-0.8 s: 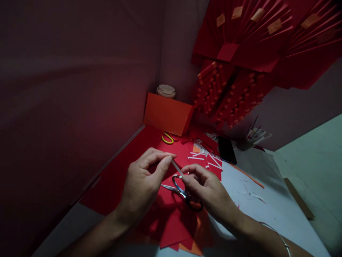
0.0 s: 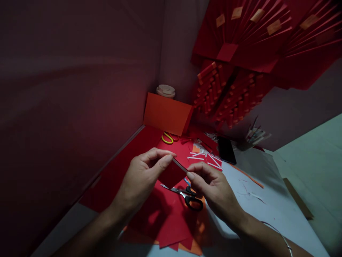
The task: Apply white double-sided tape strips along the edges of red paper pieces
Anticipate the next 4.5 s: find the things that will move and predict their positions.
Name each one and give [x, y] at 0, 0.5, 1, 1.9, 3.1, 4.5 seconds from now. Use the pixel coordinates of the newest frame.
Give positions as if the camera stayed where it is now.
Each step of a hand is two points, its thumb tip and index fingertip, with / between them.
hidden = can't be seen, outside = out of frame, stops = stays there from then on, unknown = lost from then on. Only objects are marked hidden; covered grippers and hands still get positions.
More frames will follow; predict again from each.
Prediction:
black-handled scissors: [186, 196] [186, 196] [186, 196] [190, 186] [195, 181] [205, 173]
thin roll of white double-sided tape: [189, 183] [188, 190] [188, 187] [171, 144] [179, 150] [175, 150]
small red paper square: [173, 175] [169, 179] [170, 186] [163, 168] [168, 173] [168, 175]
left hand: [174, 157]/[175, 160] [183, 181]/[179, 183] [184, 180]/[176, 181] [160, 150]/[159, 151] [168, 155]/[165, 161] [166, 154]/[162, 160]
right hand: [187, 173]/[186, 176] [185, 185]/[184, 189] [188, 182]/[181, 177] [199, 197]/[190, 191] [197, 188]/[186, 177] [217, 180]/[197, 172]

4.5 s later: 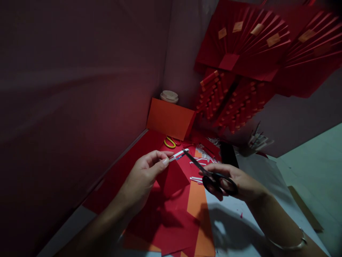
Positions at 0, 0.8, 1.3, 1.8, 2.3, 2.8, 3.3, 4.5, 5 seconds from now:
black-handled scissors: [211, 178] [201, 196] stops
thin roll of white double-sided tape: [181, 154] [193, 165] [192, 166] [192, 170] [190, 172] [188, 169] [188, 169] [189, 192] [190, 192]
small red paper square: [173, 178] [178, 194] [174, 180] [178, 181] [178, 195] [180, 197] [181, 202] [177, 177] [177, 177]
left hand: [171, 158]/[168, 164] [184, 174]/[182, 176] [176, 165]/[175, 168] [177, 167]/[181, 165] [182, 179]/[182, 186] [183, 170]/[184, 173] [185, 174]/[184, 179] [177, 165]/[181, 164] [181, 166]/[185, 168]
right hand: [222, 185]/[201, 177] [206, 173]/[203, 168] [197, 176]/[197, 178] [192, 179]/[194, 178] [190, 182]/[192, 180] [192, 178]/[189, 178] [191, 184]/[187, 181] [190, 182]/[186, 185] [190, 182]/[185, 184]

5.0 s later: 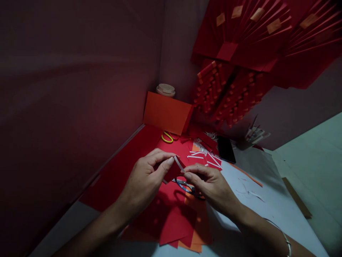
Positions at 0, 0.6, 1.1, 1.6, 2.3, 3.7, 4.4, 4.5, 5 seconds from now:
black-handled scissors: [194, 190] [194, 190] [194, 190] [194, 190] [194, 190] [194, 190] [190, 185] [190, 182] [191, 190]
thin roll of white double-sided tape: [185, 186] [183, 185] [182, 186] [182, 188] [190, 188] [188, 173] [179, 154] [178, 153] [175, 149]
small red paper square: [172, 171] [172, 172] [172, 170] [169, 172] [173, 177] [165, 185] [159, 172] stops
left hand: [175, 159]/[180, 162] [175, 160]/[180, 164] [174, 160]/[178, 165] [168, 155]/[172, 160] [176, 161]/[172, 164] [176, 165]/[168, 168] [164, 154]/[157, 157] [162, 152]/[155, 156] [161, 153]/[154, 156]
right hand: [185, 175]/[180, 177] [184, 174]/[180, 179] [181, 176]/[177, 177] [182, 179]/[182, 180] [190, 178]/[189, 180] [197, 166]/[191, 159] [199, 188]/[190, 184] [199, 189]/[190, 184] [194, 200]/[185, 186]

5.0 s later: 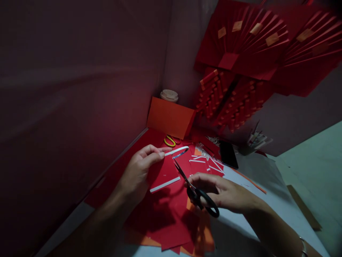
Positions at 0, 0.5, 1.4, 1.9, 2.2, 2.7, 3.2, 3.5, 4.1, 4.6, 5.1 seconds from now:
black-handled scissors: [194, 193] [191, 189] [191, 186] [183, 203] [190, 204] stops
thin roll of white double-sided tape: [180, 152] [184, 155] [182, 155] [182, 157] [190, 170] [184, 161] [190, 170] [194, 157] [189, 161] [195, 168] [191, 164]
small red paper square: [164, 172] [168, 175] [167, 175] [165, 177] [179, 185] [202, 166] [215, 172] stops
small red paper square: [175, 231] [175, 231] [175, 231] [175, 231] [175, 231] [175, 231] [175, 231] [175, 231] [173, 231] [183, 163] [175, 155]
left hand: [167, 156]/[160, 159] [171, 158]/[164, 161] [170, 157]/[163, 161] [170, 158]/[164, 162] [183, 169]/[177, 173] [177, 162]/[175, 156] [184, 166]/[181, 163] [185, 195]/[178, 191] [179, 215]/[180, 212] [187, 159]/[190, 158] [180, 143]/[180, 143]
right hand: [198, 202]/[188, 189] [192, 197]/[183, 182] [195, 194]/[185, 182] [201, 210]/[187, 205] [194, 186]/[191, 188] [207, 163]/[214, 169] [196, 170]/[190, 168] [202, 157]/[198, 158] [197, 161]/[193, 162] [198, 163]/[195, 168] [198, 164]/[196, 167]

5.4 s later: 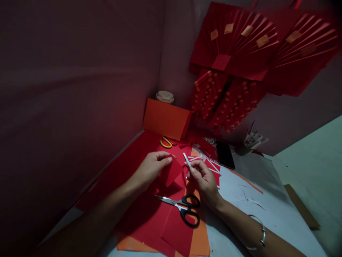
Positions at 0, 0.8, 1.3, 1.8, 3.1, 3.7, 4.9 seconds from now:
thin roll of white double-sided tape: [187, 163] [184, 165] [184, 165] [183, 164] [183, 170] [184, 170] [183, 179]
small red paper square: [172, 171] [175, 175] [174, 179] [174, 180] [174, 165] [175, 169] [172, 168]
left hand: [176, 159]/[176, 160] [178, 167]/[179, 165] [179, 169]/[181, 164] [179, 171]/[179, 170] [176, 158]/[180, 158] [181, 162]/[186, 163] [175, 156]/[178, 157]
right hand: [191, 168]/[190, 169] [188, 171]/[187, 173] [187, 173]/[186, 174] [186, 174]/[184, 173] [184, 173]/[183, 173] [185, 171]/[183, 171] [183, 174]/[185, 168]

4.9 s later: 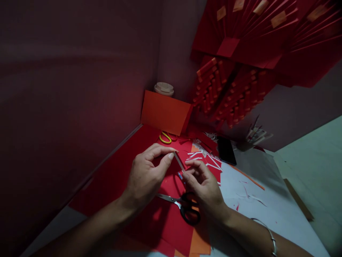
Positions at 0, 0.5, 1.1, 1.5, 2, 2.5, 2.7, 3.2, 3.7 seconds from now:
thin roll of white double-sided tape: [183, 178] [184, 180] [184, 181] [184, 181] [184, 180] [184, 176] [185, 181] [185, 170] [179, 157]
small red paper square: [171, 167] [171, 167] [173, 170] [170, 176] [169, 178] [166, 176] [166, 179] [162, 175] [159, 163]
left hand: [174, 154]/[177, 155] [175, 153]/[176, 155] [178, 158]/[178, 160] [178, 174]/[177, 177] [179, 172]/[177, 173] [178, 166]/[173, 167] [181, 168]/[176, 168] [176, 161]/[170, 161] [169, 147]/[163, 151]
right hand: [183, 173]/[185, 166] [184, 174]/[182, 170] [186, 174]/[185, 174] [183, 180]/[182, 182] [184, 177]/[183, 178] [190, 173]/[185, 169] [190, 172]/[185, 172] [195, 169]/[194, 164] [190, 210]/[183, 208]

